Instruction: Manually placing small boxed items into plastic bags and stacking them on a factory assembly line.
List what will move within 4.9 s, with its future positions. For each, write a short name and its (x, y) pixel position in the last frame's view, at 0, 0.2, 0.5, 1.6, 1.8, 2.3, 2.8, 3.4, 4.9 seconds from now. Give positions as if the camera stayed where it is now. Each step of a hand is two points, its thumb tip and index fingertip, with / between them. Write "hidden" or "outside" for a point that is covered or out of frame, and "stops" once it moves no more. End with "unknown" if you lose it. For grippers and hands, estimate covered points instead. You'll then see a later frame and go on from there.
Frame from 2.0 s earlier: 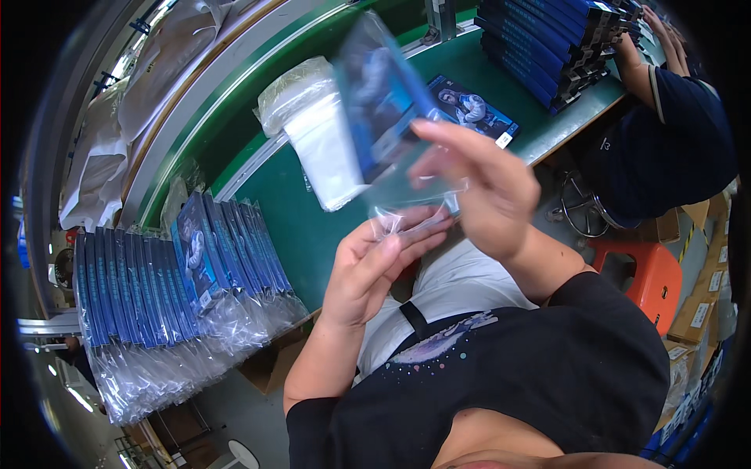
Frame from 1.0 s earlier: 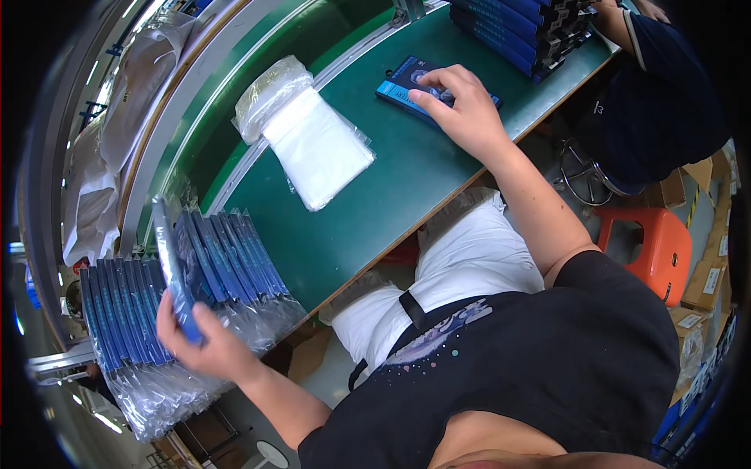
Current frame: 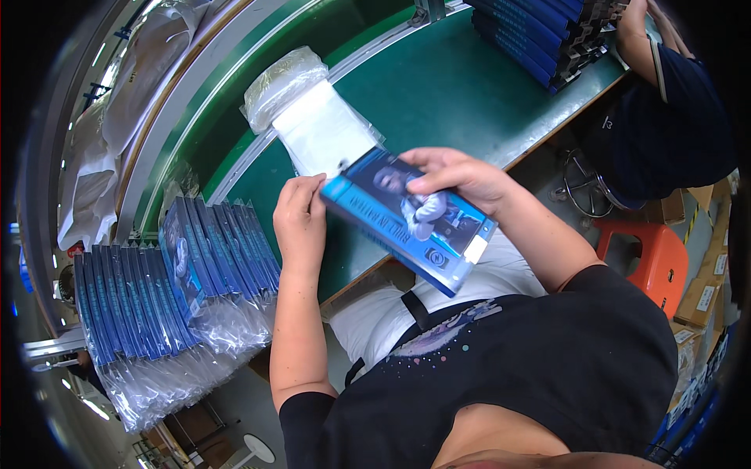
blue battery box: (408, 218) (376, 220) (388, 215) (328, 215) (338, 107) (226, 208) (176, 234) hidden (182, 269)
clear plastic bag: (326, 135) (327, 134) (325, 137) (298, 201) (348, 131) (237, 229) (179, 234) hidden (189, 289)
left hand: (322, 188)/(324, 177) (317, 191)/(319, 177) (305, 188)/(306, 180) (283, 198)/(301, 178) (346, 227)/(374, 194) (228, 297)/(188, 241) (218, 234)/(176, 229) (436, 198)/(419, 165) (341, 189)/(341, 178)
right hand: (413, 180)/(387, 169) (377, 191)/(353, 178) (381, 193)/(357, 177) (394, 253)/(343, 156) (395, 175)/(363, 118) (459, 128)/(456, 93) (604, 44)/(603, 41) (607, 26)/(596, 21) unknown

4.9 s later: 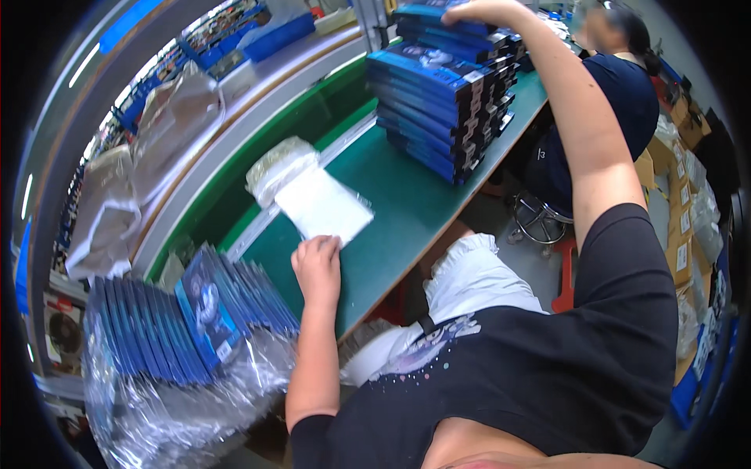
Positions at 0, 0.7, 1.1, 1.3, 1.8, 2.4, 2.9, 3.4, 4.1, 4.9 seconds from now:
blue battery box: (444, 16) (424, 226) (370, 260) (371, 249) (367, 248) (355, 257) (365, 198) (167, 289) (198, 304) (198, 304)
clear plastic bag: (324, 208) (319, 214) (316, 206) (313, 205) (312, 203) (328, 228) (369, 208) (173, 303) (206, 322) (206, 322)
clear plastic bag: hidden hidden hidden hidden hidden hidden (327, 184) (327, 184) (321, 209) (318, 208)
left hand: (335, 251)/(335, 242) (321, 239)/(322, 228) (319, 238)/(319, 230) (310, 247)/(311, 239) (307, 255)/(309, 245) (315, 240)/(320, 233) (332, 240)/(356, 231) (200, 334)/(159, 296) (321, 264)/(324, 249) (310, 254)/(311, 246)
right hand: (448, 17)/(465, 4) (442, 204)/(427, 208) (364, 241)/(351, 232) (363, 235)/(344, 230) (360, 230)/(341, 213) (355, 240)/(379, 243) (374, 190)/(355, 177) (389, 43)/outside unknown

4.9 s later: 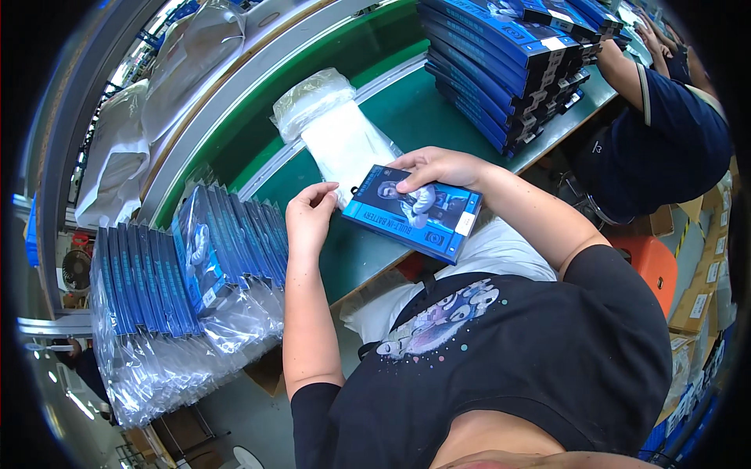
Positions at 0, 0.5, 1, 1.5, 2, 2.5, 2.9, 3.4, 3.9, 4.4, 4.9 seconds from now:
blue battery box: (413, 211) (400, 204) (363, 202) (401, 184) (184, 240) (188, 245) stops
blue battery box: (552, 12) (552, 12) (552, 12) (552, 12) outside (466, 96) (417, 212) (387, 208) (390, 204) (373, 214) (357, 144)
clear plastic bag: (350, 148) (347, 148) (338, 189) (398, 199) (187, 256) (192, 267) stops
clear plastic bag: hidden hidden hidden (368, 127) (368, 127) (353, 154) (355, 141) (355, 141) (350, 140) (346, 168) (374, 159)
left hand: (333, 196)/(336, 187) (349, 202)/(350, 186) (332, 184)/(345, 173) (325, 221)/(344, 196) (216, 257)/(180, 242) (350, 197)/(353, 182) (347, 177)/(344, 173) (336, 186)/(339, 179) (330, 189)/(331, 179) (320, 183)/(338, 174) (330, 203)/(374, 193)
right hand: (398, 186)/(383, 179) (394, 179)/(401, 170) (409, 237)/(383, 159) (367, 284)/(337, 276) outside (525, 91)/(426, 66) (420, 182)/(400, 180) (389, 186)/(370, 172) (388, 184)/(381, 154) (374, 197)/(383, 192) (392, 164)/(368, 131)

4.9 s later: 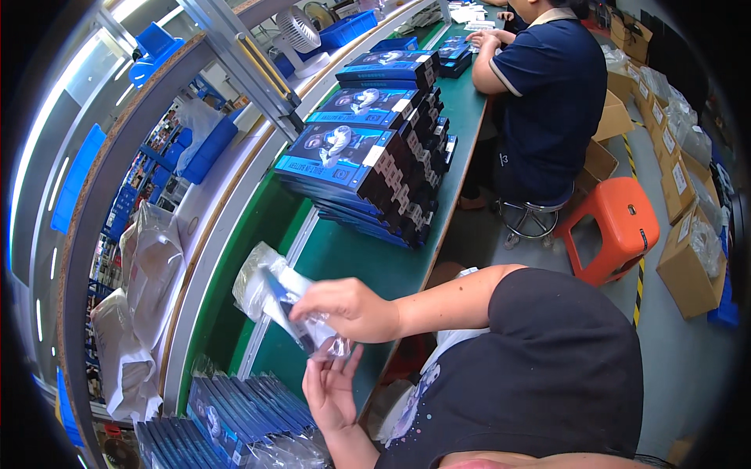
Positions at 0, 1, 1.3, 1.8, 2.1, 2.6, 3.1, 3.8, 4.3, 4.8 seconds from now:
blue battery box: (296, 314) (209, 427) (215, 431) stops
blue battery box: (386, 63) (373, 60) (384, 115) (364, 345) (360, 337) (348, 340) (358, 326) (354, 331) (294, 332) hidden
clear plastic bag: (307, 324) (217, 439) (229, 446) stops
clear plastic bag: hidden (303, 312) (303, 312) (304, 304) (297, 306) (287, 316) (287, 318) (322, 322) (290, 329) (431, 338)
left hand: (300, 363)/(329, 340) (231, 428)/(202, 421) (323, 356)/(318, 343) (312, 339)/(308, 333) (302, 343)/(301, 338) (309, 339)/(307, 332) (311, 335)/(311, 326) (303, 331)/(308, 318) (303, 359)/(316, 327) (319, 350)/(361, 311)
right hand: (324, 318)/(293, 307) (363, 78)/(369, 47) (343, 19)/(272, 82) (351, 329)/(337, 330) (346, 326)/(328, 319) (338, 324)/(323, 323) (347, 310)/(332, 290) (346, 314)/(343, 313) (327, 326)/(290, 299) (312, 333)/(306, 337)

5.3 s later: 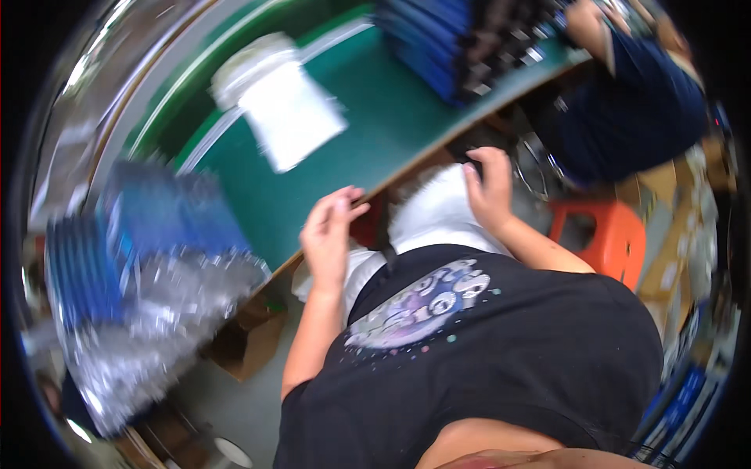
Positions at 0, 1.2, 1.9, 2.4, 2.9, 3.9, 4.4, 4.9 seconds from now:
blue battery box: hidden (554, 144) (487, 139) (484, 149) (579, 121) (117, 232) (112, 236) (112, 236)
clear plastic bag: hidden (554, 144) (488, 137) (485, 146) (577, 121) (126, 257) (121, 260) (121, 260)
left hand: (343, 200)/(354, 191) (519, 90)/(544, 74) (516, 83)/(519, 55) (520, 82)/(521, 57) (527, 100)/(535, 86) (138, 229)/(109, 234) (295, 162)/(302, 139) (286, 142)/(289, 125)
right hand: (468, 166)/(476, 156) (469, 219)/(470, 226) (443, 179)/(449, 174) (446, 176)/(447, 180) (505, 174)/(509, 164) (451, 270)/(430, 260) outside outside

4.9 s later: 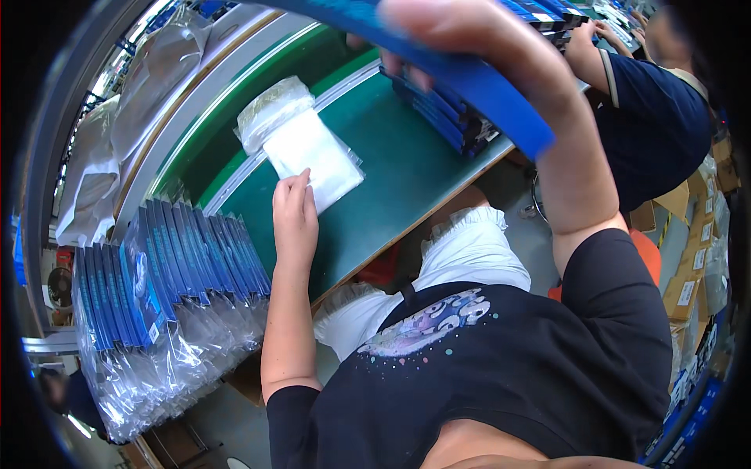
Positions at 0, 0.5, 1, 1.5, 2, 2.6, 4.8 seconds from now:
blue battery box: (434, 59) (357, 228) (386, 192) (382, 190) (380, 221) (366, 167) (146, 271)
clear plastic bag: (313, 158) (313, 150) (314, 146) (313, 142) (340, 183) (370, 162) (152, 290)
left hand: (306, 193)/(309, 177) (312, 193)/(314, 180) (306, 187)/(308, 174) (307, 192)/(310, 177) (318, 209)/(319, 192) (299, 247)/(348, 222) unknown
right hand: (385, 30)/(344, 34) (346, 202)/(329, 194) (357, 183)/(347, 165) (364, 179)/(356, 147) (360, 214)/(373, 212) (361, 177)/(349, 160) unknown

